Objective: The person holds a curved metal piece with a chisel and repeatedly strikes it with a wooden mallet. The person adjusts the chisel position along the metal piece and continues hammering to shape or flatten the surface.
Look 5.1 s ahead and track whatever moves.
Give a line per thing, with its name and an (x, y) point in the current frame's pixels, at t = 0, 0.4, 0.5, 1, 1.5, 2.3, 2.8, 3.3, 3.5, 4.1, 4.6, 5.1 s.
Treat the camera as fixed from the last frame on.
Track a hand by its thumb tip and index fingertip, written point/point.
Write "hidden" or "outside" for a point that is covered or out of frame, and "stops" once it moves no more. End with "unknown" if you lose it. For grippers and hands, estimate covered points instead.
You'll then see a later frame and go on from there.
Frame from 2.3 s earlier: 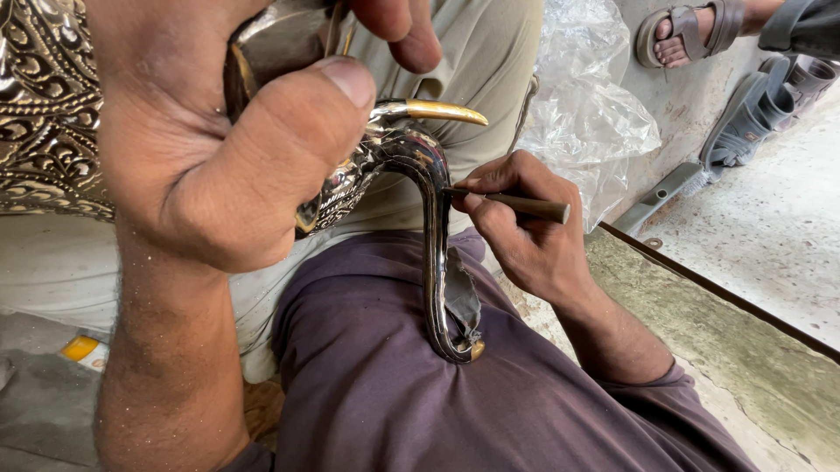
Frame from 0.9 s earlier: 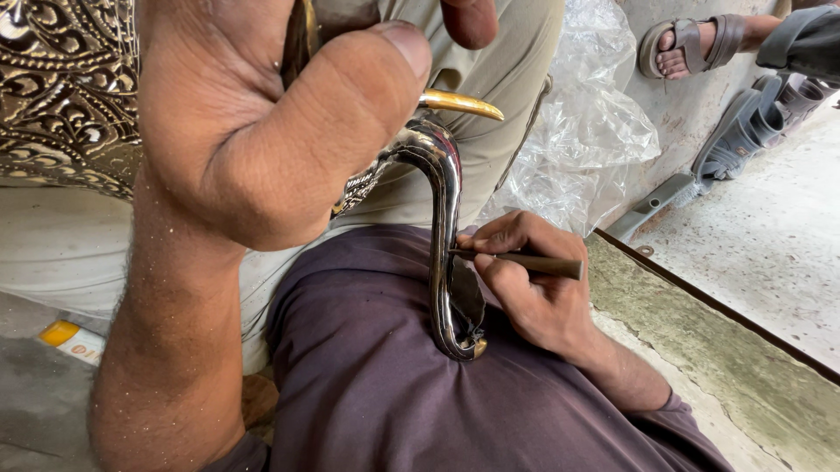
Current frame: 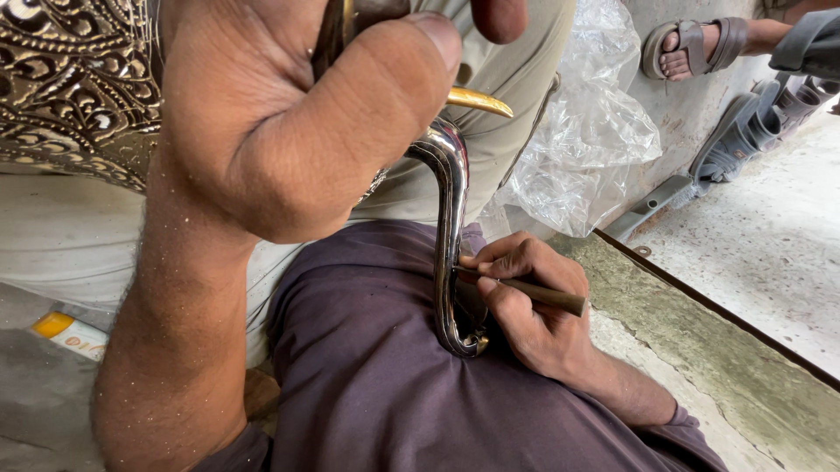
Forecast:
engraved metal elephant statue: (276, 92) (264, 89) (265, 88) (279, 83) (270, 81) (310, 36) outside (168, 182) (194, 288) (212, 237) (229, 233) (215, 224)
metal chisel: (522, 288) (526, 300) (526, 303) (521, 316) (517, 333) (541, 307) (475, 242) (543, 211) (519, 152) outside outside outside
left hand: (421, 25)/(475, 59) (392, 24)/(448, 67) (394, 22)/(448, 68) (423, 33)/(462, 66) (442, 25)/(480, 35) (452, 19)/outside outside outside/(239, 84) outside/(106, 242) outside/(57, 234) (162, 211)/(149, 194) (178, 254)/(178, 256)
right hand: (492, 281)/(495, 277) (497, 295)/(497, 292) (496, 296)/(496, 294) (490, 311)/(494, 310) (481, 330)/(489, 326) (508, 307)/(496, 298) (460, 227)/(428, 241) (520, 202)/(507, 226) (503, 157)/(512, 180) outside outside outside

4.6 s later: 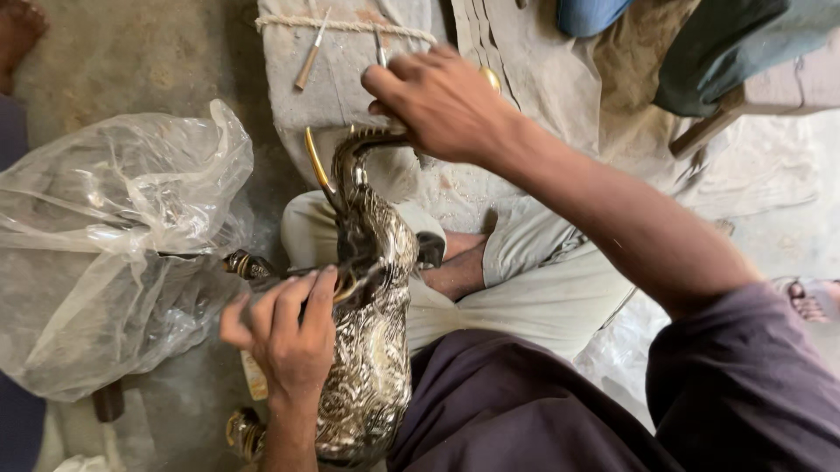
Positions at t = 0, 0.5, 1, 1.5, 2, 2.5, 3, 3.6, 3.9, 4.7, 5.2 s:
engraved metal elephant statue: (365, 308) (358, 301) (342, 327) (372, 387) (389, 425) (405, 414) stops
metal chisel: (382, 59) (472, 110) (540, 148) (593, 177) (634, 288) (496, 432) (437, 187) (536, 200) (549, 216) (545, 227) (541, 225)
flat wooden mallet: (613, 269) (613, 269) (613, 269) (613, 269) (613, 269) (613, 269) (585, 339) (587, 344) (671, 324) (673, 269) (644, 275)
cloth-covered support block tied with rope: (348, 52) (324, 37) (423, 97) (479, 176) stops
left hand: (331, 285)/(330, 273) (332, 316)/(333, 317) (325, 338)/(325, 337) (364, 365)/(361, 359) (377, 409)/(381, 381) outside/(493, 420) (453, 199)/(440, 163) (530, 228)/(550, 184) (540, 231)/(567, 195) (523, 243)/(555, 216) (524, 242)/(542, 215)
right hand: (380, 116)/(399, 101) (410, 11)/(412, 30) (497, 105)/(492, 89) (574, 178)/(592, 151) (623, 287)/(600, 275) (469, 452)/(488, 414) (566, 337)/(588, 327) (572, 338)/(583, 334) (607, 337)/(645, 324) (633, 302)/(670, 278) (659, 294)/(673, 269)

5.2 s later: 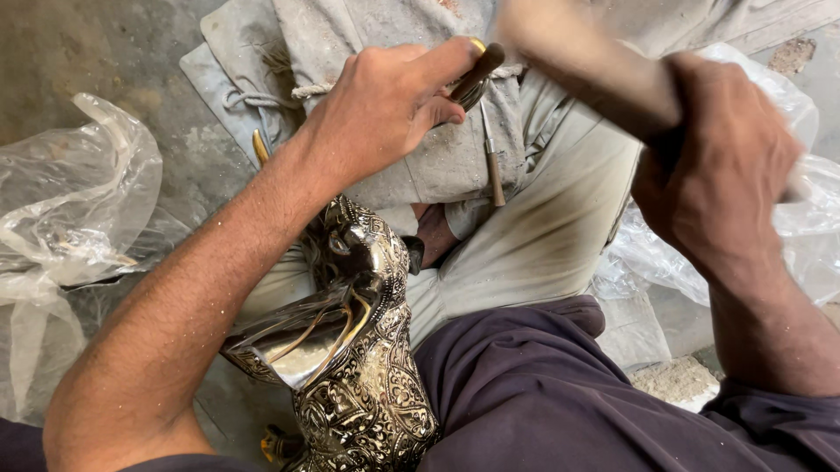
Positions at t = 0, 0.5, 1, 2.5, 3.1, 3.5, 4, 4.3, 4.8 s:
metal chisel: (472, 77) (448, 76) (448, 85) (423, 66) (418, 76) (411, 75) (407, 77) (398, 100) (388, 96)
flat wooden mallet: (643, 98) (637, 86) (638, 70) (675, 36) (650, 52) (653, 3) (637, 20) (659, 70) (621, 66)
left hand: (465, 109)/(463, 62) (457, 112)/(442, 65) (447, 114)/(438, 75) (425, 93)/(416, 62) (422, 101)/(407, 74) (422, 102)/(417, 65) (409, 104)/(408, 63) (414, 110)/(404, 81) (386, 104)/(395, 70)
right hand: (680, 120)/(684, 75) (677, 114)/(676, 66) (666, 105)/(665, 50) (661, 86)/outside (631, 85)/outside (630, 66)/outside (622, 81)/(629, 9) (624, 55)/(625, 3) (593, 66)/(601, 9)

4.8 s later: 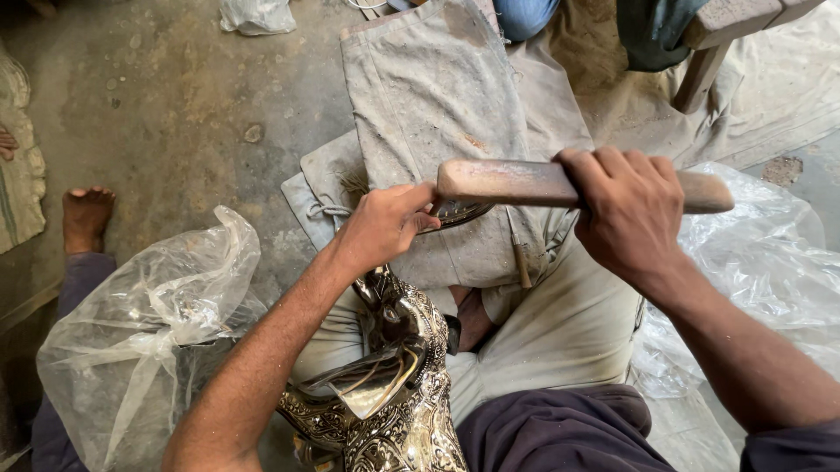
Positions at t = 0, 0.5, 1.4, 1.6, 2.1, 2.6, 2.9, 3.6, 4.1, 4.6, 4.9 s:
metal chisel: (430, 210) (421, 208) (411, 212) (409, 212) (424, 209) (410, 211) (378, 200) (420, 222) (412, 216) (397, 204) (389, 203)
flat wooden mallet: (581, 186) (554, 178) (560, 177) (570, 180) (541, 180) (538, 187) (546, 225) (526, 251) (485, 235) (484, 195) (483, 169)
left hand: (429, 215)/(436, 194) (436, 223)/(426, 201) (424, 222)/(409, 205) (424, 228)/(414, 205) (418, 222)/(420, 204) (418, 228)/(408, 208) (401, 212)/(391, 193) (406, 229)/(425, 213) (393, 221)/(417, 204) (389, 220)/(397, 194) (391, 224)/(385, 196)
right hand: (575, 188)/(572, 155) (575, 193)/(560, 154) (558, 174)/(536, 144) (560, 175)/(539, 150) (559, 212)/(551, 163) (552, 196)/(538, 163) (559, 260)/(569, 221) (529, 310)/(557, 248) (517, 291)/(532, 227) (522, 245)/(511, 167) (516, 232)/(503, 156)

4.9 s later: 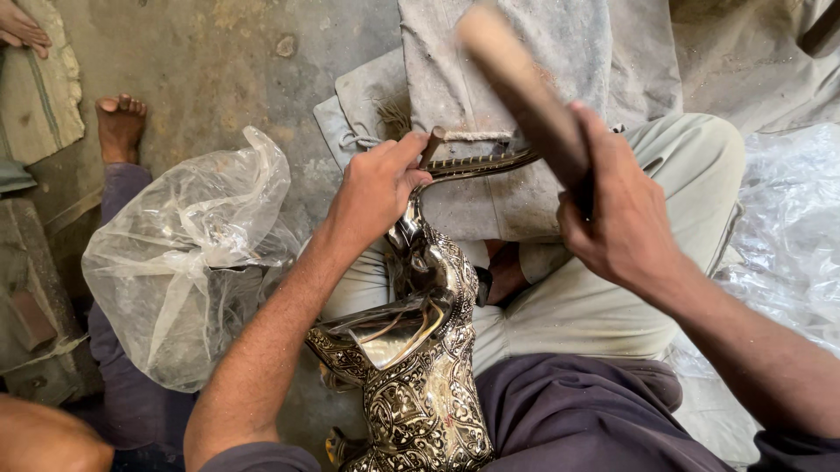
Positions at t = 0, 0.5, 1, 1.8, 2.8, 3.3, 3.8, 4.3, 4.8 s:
metal chisel: (428, 149) (424, 158) (431, 159) (435, 177) (349, 173) (369, 203) (366, 203) (395, 182) (407, 157)
flat wooden mallet: (545, 118) (524, 147) (525, 152) (544, 196) (554, 151) (581, 115) (426, 127) (542, 87) (589, 87)
left hand: (428, 174)/(423, 141) (426, 182)/(421, 143) (430, 186)/(426, 155) (421, 198)/(430, 172) (373, 180)/(357, 166) (391, 197)/(371, 199) (391, 198)/(382, 199) (413, 189)/(395, 188) (421, 182)/(403, 145)
right hand: (572, 198)/(574, 104) (573, 207)/(562, 111) (573, 222)/(569, 132) (554, 273)/(572, 189) (586, 234)/(587, 155) (603, 163)/(609, 109) (432, 127)/(390, 86) (500, 99)/(473, 74) (605, 106)/(587, 58)

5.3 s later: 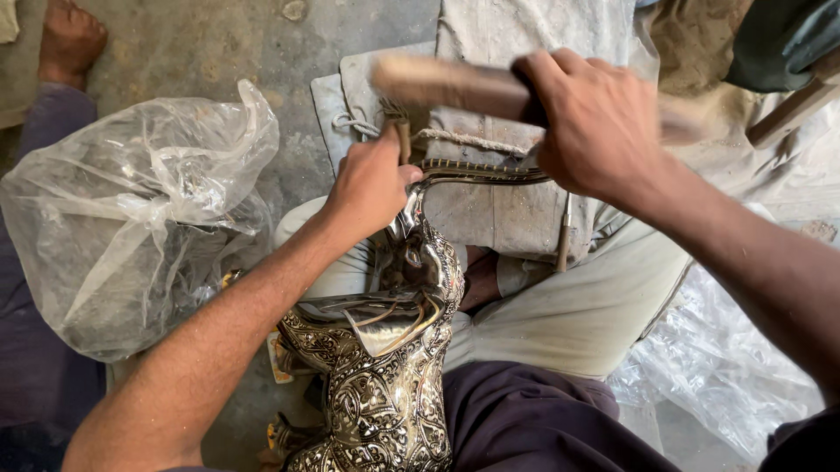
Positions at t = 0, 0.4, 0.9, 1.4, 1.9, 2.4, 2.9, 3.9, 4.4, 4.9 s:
metal chisel: (403, 144) (382, 160) (385, 165) (439, 162) (459, 179) (439, 167) (395, 160) (358, 164) (449, 170) (461, 184)
flat wooden mallet: (535, 98) (517, 93) (474, 99) (577, 155) (551, 213) (527, 182) (535, 110) (573, 191) (610, 207) (550, 216)
left hand: (416, 174)/(401, 154) (408, 175)/(387, 171) (410, 178)/(388, 177) (441, 184)/(440, 151) (437, 195)/(454, 176) (441, 189)/(429, 171) (414, 182)/(398, 170) (390, 175)/(375, 173) (441, 190)/(449, 161) (429, 187)/(469, 174)
right hand: (557, 120)/(538, 80) (521, 103)/(499, 64) (513, 111)/(495, 69) (562, 233)/(596, 187) (550, 270)/(578, 224) (556, 219)/(571, 180) (535, 119)/(520, 87) (557, 190)/(528, 145) (573, 277)/(605, 231) (565, 267)/(590, 221)

